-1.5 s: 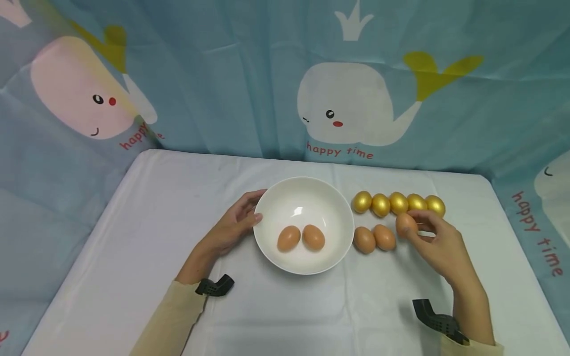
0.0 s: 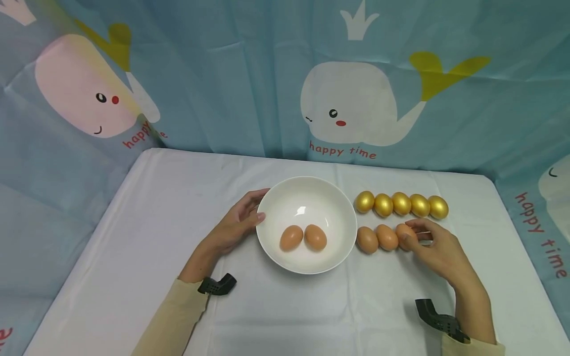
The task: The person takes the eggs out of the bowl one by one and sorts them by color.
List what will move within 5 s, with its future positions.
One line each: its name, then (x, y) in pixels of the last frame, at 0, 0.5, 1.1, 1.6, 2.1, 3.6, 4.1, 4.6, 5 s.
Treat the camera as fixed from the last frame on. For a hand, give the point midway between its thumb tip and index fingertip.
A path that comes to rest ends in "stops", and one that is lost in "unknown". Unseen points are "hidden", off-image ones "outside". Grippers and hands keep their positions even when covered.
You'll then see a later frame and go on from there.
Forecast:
right hand: (399, 231) (399, 232) (404, 227) (402, 217) (374, 212) (283, 233) (281, 243) stops

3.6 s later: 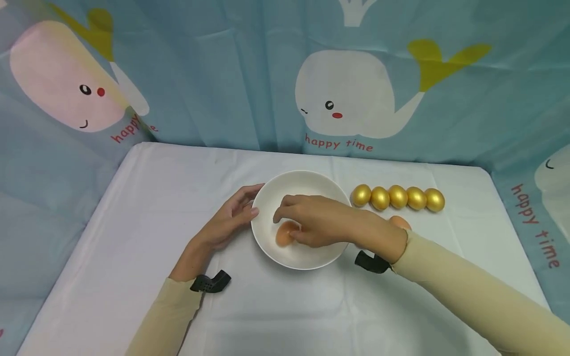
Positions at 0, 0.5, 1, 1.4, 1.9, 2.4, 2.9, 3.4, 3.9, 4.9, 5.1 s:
brown egg: (287, 233) (285, 235) (285, 235) (285, 233) (289, 227) (298, 219) (322, 218) (363, 216) (400, 215) (422, 217) (425, 218)
right hand: (279, 230) (277, 240) (280, 240) (281, 238) (283, 232) (288, 225) (316, 223) (356, 220) (395, 214) (419, 215) (421, 215)

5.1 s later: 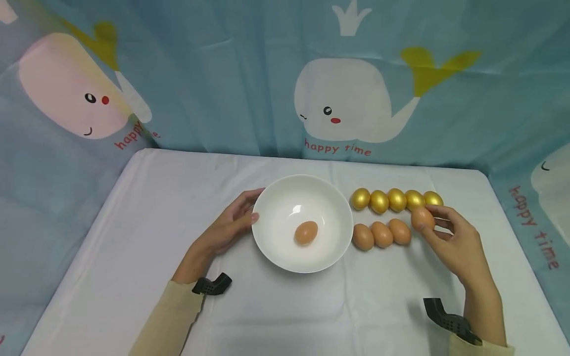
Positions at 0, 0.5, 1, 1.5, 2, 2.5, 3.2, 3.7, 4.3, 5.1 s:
brown egg: (400, 232) (400, 232) (400, 232) (396, 232) (394, 233) (391, 233) (386, 234) stops
brown egg: (423, 220) (419, 224) (417, 230) stops
right hand: (420, 217) (417, 220) (412, 225) (410, 225) (409, 226) (408, 226) (416, 221) (419, 215) (382, 200) (319, 207)

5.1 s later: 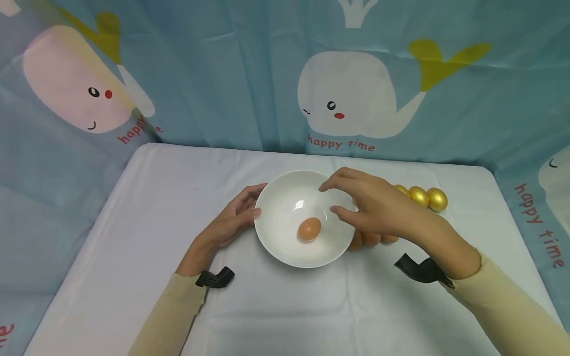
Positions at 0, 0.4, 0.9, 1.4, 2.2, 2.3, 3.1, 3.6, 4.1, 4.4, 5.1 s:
brown egg: (309, 229) (309, 229) (309, 229) (306, 228) (304, 227) (304, 228) (315, 218) (345, 213) (406, 211) (430, 213) (446, 221)
right hand: (322, 204) (300, 216) (294, 234) (298, 236) (297, 236) (297, 237) (306, 223) (339, 217) (405, 214) (428, 212) (442, 219)

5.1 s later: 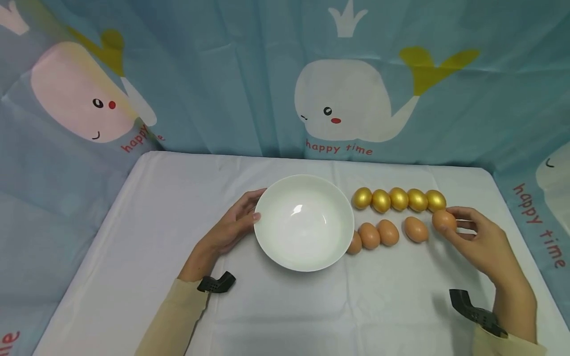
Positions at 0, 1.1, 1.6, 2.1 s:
right hand: (440, 220) (431, 225) stops

